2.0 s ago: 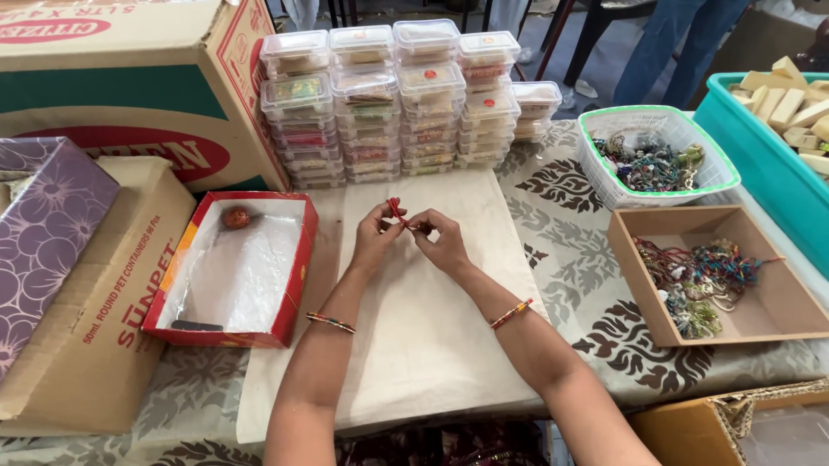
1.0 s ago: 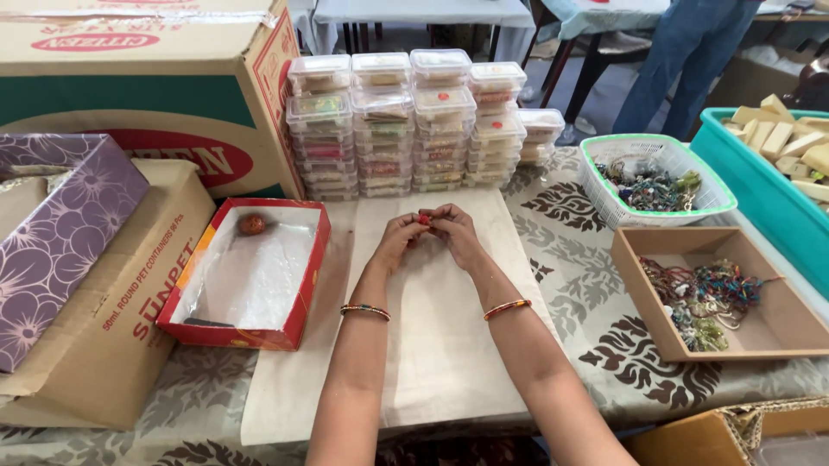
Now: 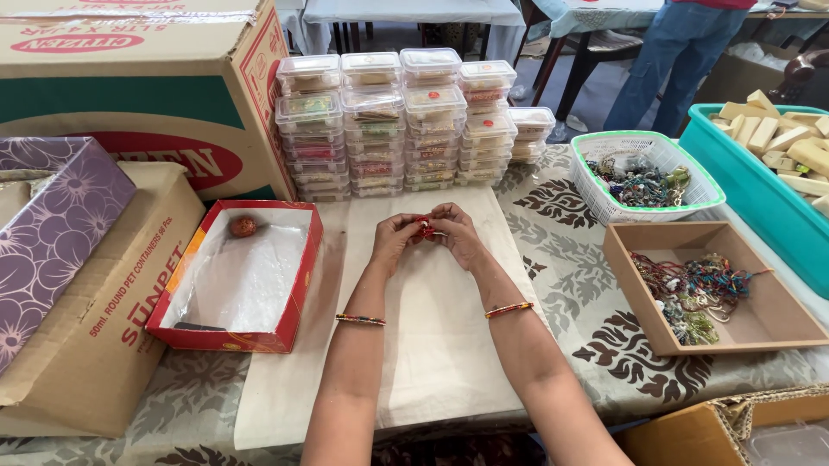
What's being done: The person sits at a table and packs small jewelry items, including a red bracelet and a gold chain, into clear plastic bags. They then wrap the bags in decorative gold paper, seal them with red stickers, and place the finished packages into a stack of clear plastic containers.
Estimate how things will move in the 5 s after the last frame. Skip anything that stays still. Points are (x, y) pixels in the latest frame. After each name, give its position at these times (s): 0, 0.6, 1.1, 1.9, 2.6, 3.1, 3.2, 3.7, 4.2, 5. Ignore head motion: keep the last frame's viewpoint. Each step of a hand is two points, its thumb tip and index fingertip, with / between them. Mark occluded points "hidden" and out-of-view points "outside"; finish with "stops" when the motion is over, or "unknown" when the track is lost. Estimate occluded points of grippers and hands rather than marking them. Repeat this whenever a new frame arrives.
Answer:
red thread bracelet: (425, 229) (421, 236) (421, 241) (428, 232) (442, 219) (430, 237) (433, 232) (420, 236) (424, 240) (438, 236)
clear plastic bag: (247, 280) (247, 280) (251, 279) (325, 187) (391, 228) (384, 229) (383, 228) (379, 226) (384, 227) (418, 220)
left hand: (420, 223)/(423, 219) (369, 208)/(362, 203) (261, 283)/(230, 256) (339, 197)/(348, 197) (419, 250)/(419, 247) (410, 244)/(406, 231) (413, 248)/(408, 237) (408, 258)/(416, 232) (414, 257)/(422, 223) (383, 230)/(388, 224)
right hand: (432, 221)/(437, 214) (425, 229)/(425, 227) (422, 235)/(421, 232) (430, 227)/(431, 224) (450, 216)/(452, 213) (431, 232)/(432, 228) (434, 229)/(436, 226) (426, 230)/(430, 226) (426, 233)/(426, 231) (442, 200)/(443, 196)

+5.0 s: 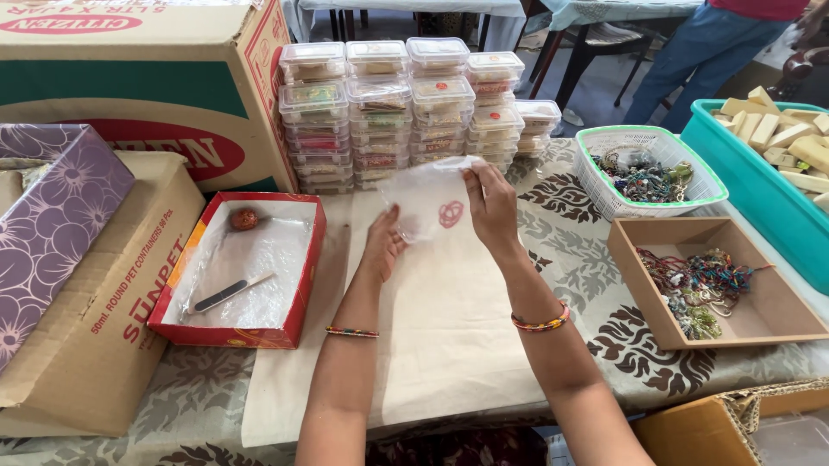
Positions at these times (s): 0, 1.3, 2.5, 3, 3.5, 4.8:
red thread bracelet: (451, 214) (440, 238) (412, 240) (397, 220) (411, 226) (430, 241)
clear plastic bag: (431, 198) (447, 197) (442, 219) (441, 213) (443, 211) (439, 202)
left hand: (394, 208)/(398, 203) (426, 233)/(426, 222) (410, 230)/(412, 224) (386, 215)/(396, 212) (400, 218)/(397, 217) (429, 226)/(429, 217)
right hand: (460, 175)/(460, 172) (470, 175)/(477, 173) (475, 221)/(474, 211) (490, 212)/(480, 205) (481, 208)/(489, 209) (438, 219)/(436, 215)

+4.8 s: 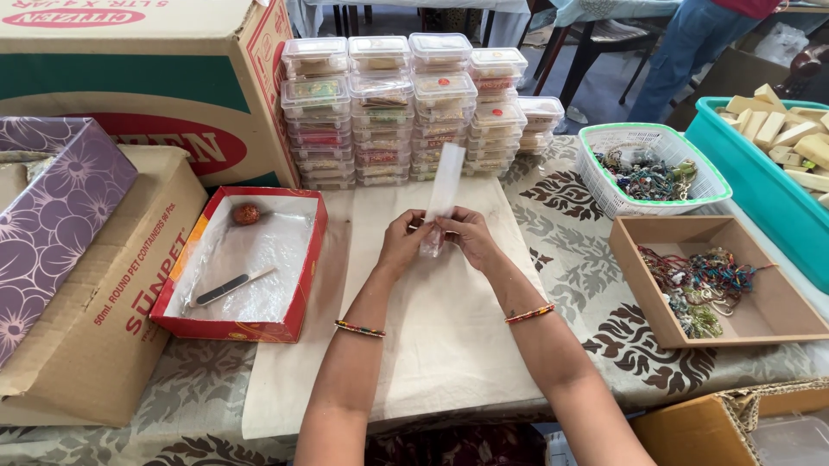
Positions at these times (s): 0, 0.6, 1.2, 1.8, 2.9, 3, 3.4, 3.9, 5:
clear plastic bag: (442, 201) (430, 228) (443, 211) (435, 232) (422, 228) (419, 224) (429, 226) (433, 231) (432, 236)
left hand: (431, 224)/(431, 216) (411, 222)/(410, 220) (428, 225)/(425, 221) (427, 228)/(425, 223) (404, 223)/(412, 217) (401, 222)/(409, 217) (421, 225)/(420, 221) (195, 93)/(197, 84) outside
right hand: (441, 217)/(439, 213) (435, 240)/(423, 217) (451, 206)/(436, 215) (435, 225)/(431, 220) (445, 228)/(428, 216) (438, 234)/(424, 217) (434, 224)/(430, 218) stops

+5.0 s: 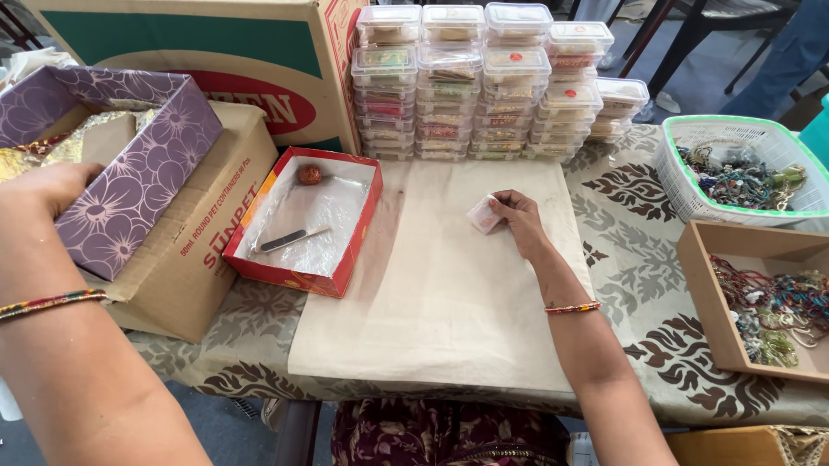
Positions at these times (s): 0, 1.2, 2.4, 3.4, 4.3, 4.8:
gold patterned pouch: (32, 160) hidden (15, 169) (25, 163) (78, 165) (62, 157)
left hand: (110, 198)/(114, 171) (104, 179)/(103, 166) (111, 198)/(109, 177) (96, 171)/(95, 168) (100, 163)/(83, 174) (35, 117)/(36, 117)

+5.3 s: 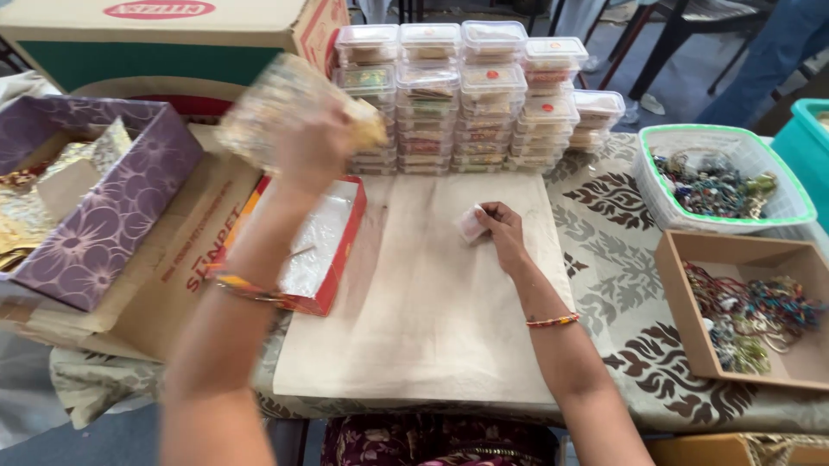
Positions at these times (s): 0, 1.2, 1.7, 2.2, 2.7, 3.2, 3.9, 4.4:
gold patterned pouch: (298, 116) (429, 212) (420, 215) (436, 213) (438, 224) (445, 233) (440, 241) (440, 241)
left hand: (343, 119)/(339, 118) (445, 236)/(447, 227) (438, 226)/(437, 219) (457, 248)/(472, 222) (468, 257)/(480, 234) (380, 214)/(380, 210) (396, 231)/(390, 227) (399, 242)/(393, 242)
right hand: (477, 212)/(474, 210) (489, 204)/(491, 202) (470, 215)/(475, 210) (466, 230)/(461, 221) (471, 236)/(463, 231) (443, 239)/(431, 226) (424, 255)/(418, 232) (440, 250)/(428, 233)

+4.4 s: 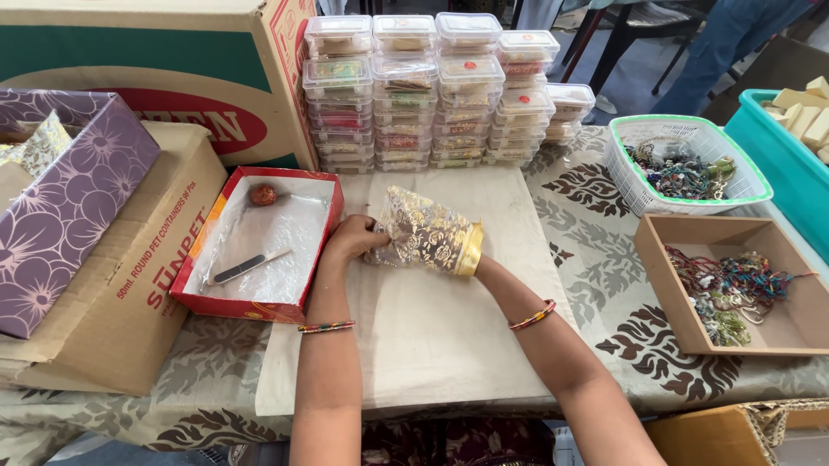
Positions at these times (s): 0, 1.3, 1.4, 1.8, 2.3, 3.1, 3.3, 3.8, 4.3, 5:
gold patterned pouch: (426, 233) (431, 199) (431, 207) (442, 229) (442, 226) (441, 238) (449, 222) (441, 221) (437, 227) (437, 226)
left hand: (386, 236)/(379, 236) (398, 219)/(396, 203) (391, 218)/(391, 205) (397, 250)/(409, 224) (402, 222)/(399, 223) (414, 243)/(404, 231) (422, 228)/(411, 211) (398, 223)/(403, 225) (414, 239)/(406, 221) (411, 227)/(404, 222)
right hand: (427, 242)/(413, 227) (464, 204)/(471, 179) (473, 202)/(473, 195) (482, 245)/(465, 224) (475, 219)/(477, 224) (472, 229)/(473, 221) (477, 209)/(481, 204) (485, 216)/(476, 215) (449, 225)/(453, 210) (450, 226)/(461, 225)

